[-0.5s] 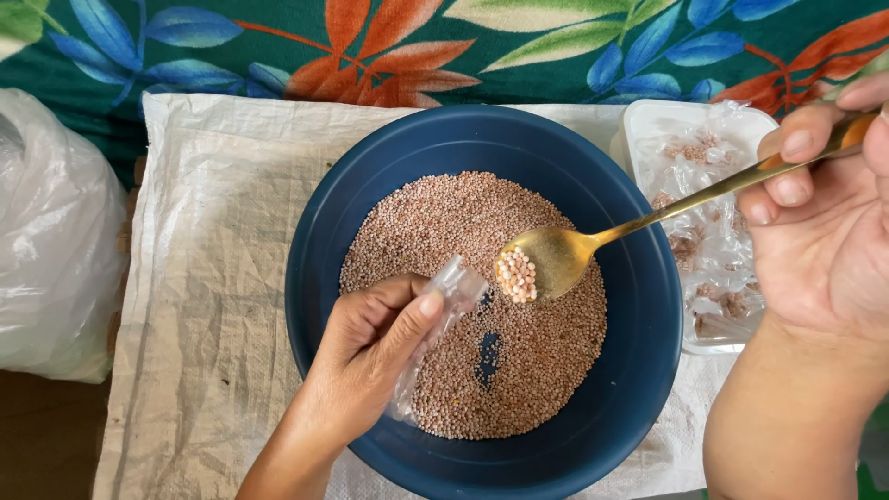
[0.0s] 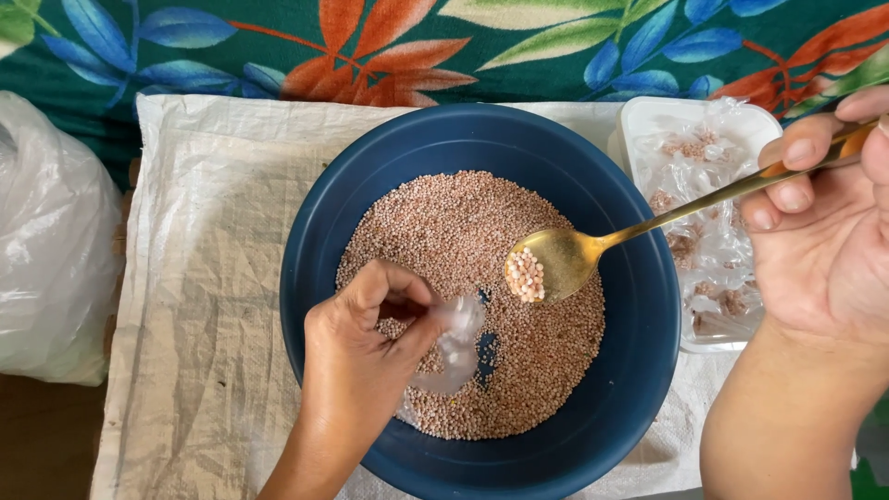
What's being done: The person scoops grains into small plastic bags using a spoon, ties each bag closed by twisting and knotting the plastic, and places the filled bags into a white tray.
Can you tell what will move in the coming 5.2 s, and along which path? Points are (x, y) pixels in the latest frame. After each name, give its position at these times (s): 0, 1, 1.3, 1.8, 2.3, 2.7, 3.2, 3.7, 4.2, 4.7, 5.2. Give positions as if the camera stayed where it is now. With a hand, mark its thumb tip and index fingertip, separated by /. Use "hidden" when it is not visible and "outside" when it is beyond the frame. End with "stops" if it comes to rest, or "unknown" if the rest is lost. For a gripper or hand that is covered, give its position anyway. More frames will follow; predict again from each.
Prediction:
gold metal spoon: (643, 228) (644, 227) (639, 227) (633, 230) (649, 333) (539, 252) (525, 319) (662, 211) (679, 178) (691, 192) (658, 214)
small clear plastic bag: (447, 350) (447, 375) (451, 374) (455, 361) (463, 334) (480, 321) (441, 310) (462, 290) (447, 266) (469, 281) (475, 267)
left hand: (468, 321)/(424, 317) (468, 344)/(462, 294) (471, 346)/(465, 285) (469, 337)/(460, 272) (466, 320)/(452, 262) (488, 333)/(469, 270) (442, 315)/(445, 285) (464, 303)/(443, 291) (425, 263)/(421, 285) (476, 288)/(462, 286) (479, 288)/(463, 282)
right hand: (874, 136)/(849, 122) (878, 132)/(852, 115) (880, 129)/(855, 110) (888, 129)/(854, 112) (664, 333)/(616, 292) (515, 311)/(520, 303) (558, 264)/(539, 286) outside/(863, 135) outside/(885, 106) outside outside

